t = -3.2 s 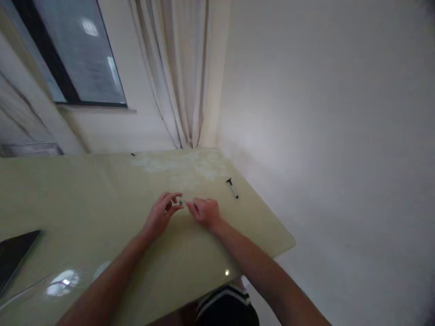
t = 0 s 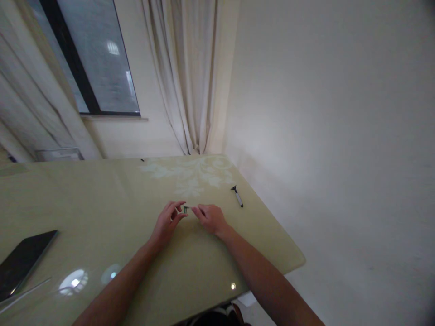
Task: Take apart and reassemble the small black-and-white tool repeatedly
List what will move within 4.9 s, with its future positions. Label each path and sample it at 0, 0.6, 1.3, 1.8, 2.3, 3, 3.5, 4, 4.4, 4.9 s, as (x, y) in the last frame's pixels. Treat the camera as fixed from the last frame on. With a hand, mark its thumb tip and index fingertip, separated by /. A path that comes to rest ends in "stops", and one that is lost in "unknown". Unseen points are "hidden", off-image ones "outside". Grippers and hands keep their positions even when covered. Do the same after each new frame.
white toothbrush: (191, 208) (190, 208) (193, 205) (195, 203) (191, 207) (193, 204) (191, 206) (196, 199) (189, 207) (191, 203)

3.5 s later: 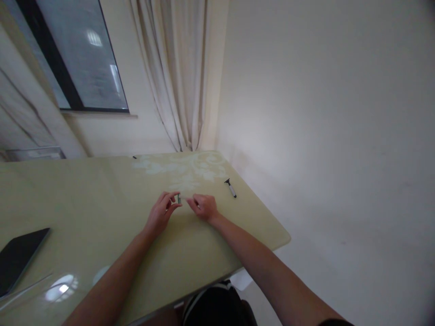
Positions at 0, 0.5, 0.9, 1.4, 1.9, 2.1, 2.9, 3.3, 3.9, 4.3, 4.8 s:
white toothbrush: (186, 199) (192, 192) (185, 200) (187, 196) (189, 191) (183, 200) (184, 200) (183, 203) (185, 195) (185, 203) (184, 203)

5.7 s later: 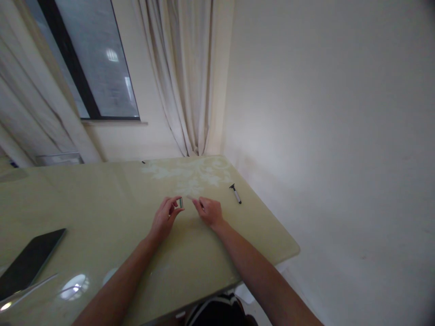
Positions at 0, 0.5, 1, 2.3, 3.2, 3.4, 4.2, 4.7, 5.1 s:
white toothbrush: (192, 199) (193, 200) (193, 199) (192, 201) (189, 207) (191, 203) (193, 202) (193, 200) (187, 211)
right hand: (193, 203)/(199, 210) (193, 203)/(199, 210) (193, 202)/(199, 209) (192, 203)/(198, 210) (190, 208)/(197, 214) (192, 206)/(198, 213) (193, 204)/(199, 211) (193, 203)/(199, 210) (188, 210)/(196, 215)

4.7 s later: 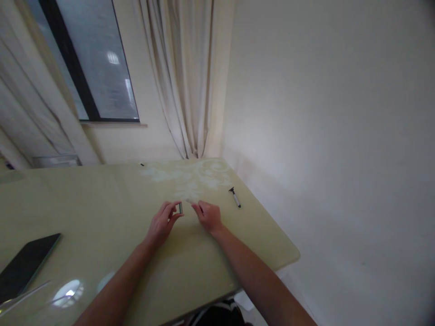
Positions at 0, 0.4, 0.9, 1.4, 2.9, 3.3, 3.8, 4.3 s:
white toothbrush: (192, 203) (185, 214) (187, 213) (203, 196) (241, 192) stops
green razor cartridge: (180, 208) (180, 207) (181, 207) (182, 209) (222, 200) stops
left hand: (181, 212)/(181, 202) (180, 212)/(180, 202) (180, 212)/(180, 203) (183, 214)/(183, 205) (225, 203)/(222, 198) (225, 203)/(221, 198) (226, 203)/(222, 198) (218, 201)/(212, 208)
right hand: (192, 206)/(197, 213) (187, 213)/(194, 218) (187, 211)/(194, 216) (203, 197)/(203, 204) (245, 197)/(243, 194) (240, 192)/(242, 191) (236, 196)/(237, 200) (233, 189)/(235, 195)

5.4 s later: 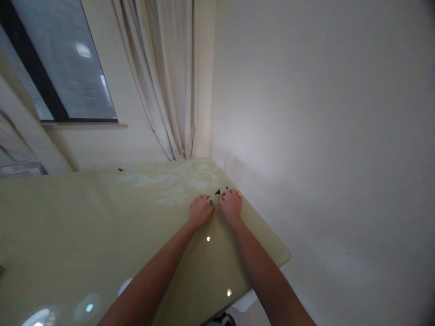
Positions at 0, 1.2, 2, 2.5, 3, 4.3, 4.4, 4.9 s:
black-and-white razor handle: (221, 195) (158, 213) (160, 215) (157, 216) (155, 216) (169, 208) (172, 208) (167, 214)
white toothbrush: (228, 194) (228, 194) (230, 196) (175, 206) (177, 207) (176, 212) stops
green razor cartridge: (211, 202) hidden hidden (131, 223) stops
dark razor cartridge: (217, 191) (154, 205) (156, 204) (156, 204) (153, 204) (168, 192) (170, 192) (156, 213)
right hand: (222, 194)/(223, 195) (161, 215)/(162, 216) (236, 197)/(236, 193) (182, 210)/(179, 205) (178, 215)/(177, 208) (169, 204)/(166, 210) (170, 204)/(167, 209) (167, 214)/(163, 224)

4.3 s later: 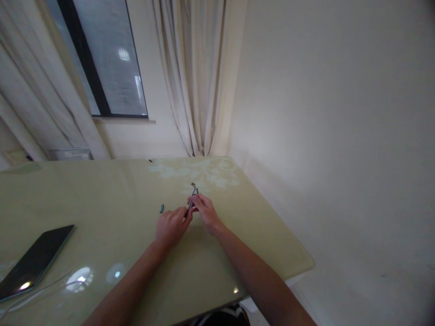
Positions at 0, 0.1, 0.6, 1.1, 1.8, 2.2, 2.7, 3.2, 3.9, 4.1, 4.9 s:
black-and-white razor handle: (192, 200) (195, 200) (192, 205) (191, 209) (206, 194) (233, 189) (240, 191) (243, 190) (235, 195) (238, 197) (219, 200)
green razor cartridge: (162, 208) (162, 208) (162, 208) (162, 208) (162, 208) (162, 208) (162, 208) (162, 208) (162, 208) (161, 210) (189, 208)
dark razor cartridge: (193, 185) (195, 185) (184, 202) (184, 209) (180, 204) (191, 208) (223, 202) (231, 199) (234, 204) stops
left hand: (190, 211)/(186, 217) (193, 213)/(189, 219) (186, 210)/(186, 197) (186, 214)/(188, 202) (182, 209)/(182, 198) (190, 215)/(190, 204) (220, 207)/(220, 199) (232, 205)/(227, 194) (162, 213)/(161, 205) (162, 212)/(161, 207) (191, 213)/(186, 204)
right hand: (194, 196)/(190, 201) (195, 196)/(191, 200) (192, 205)/(188, 213) (191, 209)/(192, 220) (207, 193)/(204, 204) (233, 185)/(227, 194) (243, 182)/(233, 188) (247, 183)/(237, 188) (226, 199)/(231, 196) (230, 207)/(235, 200) (211, 201)/(214, 206)

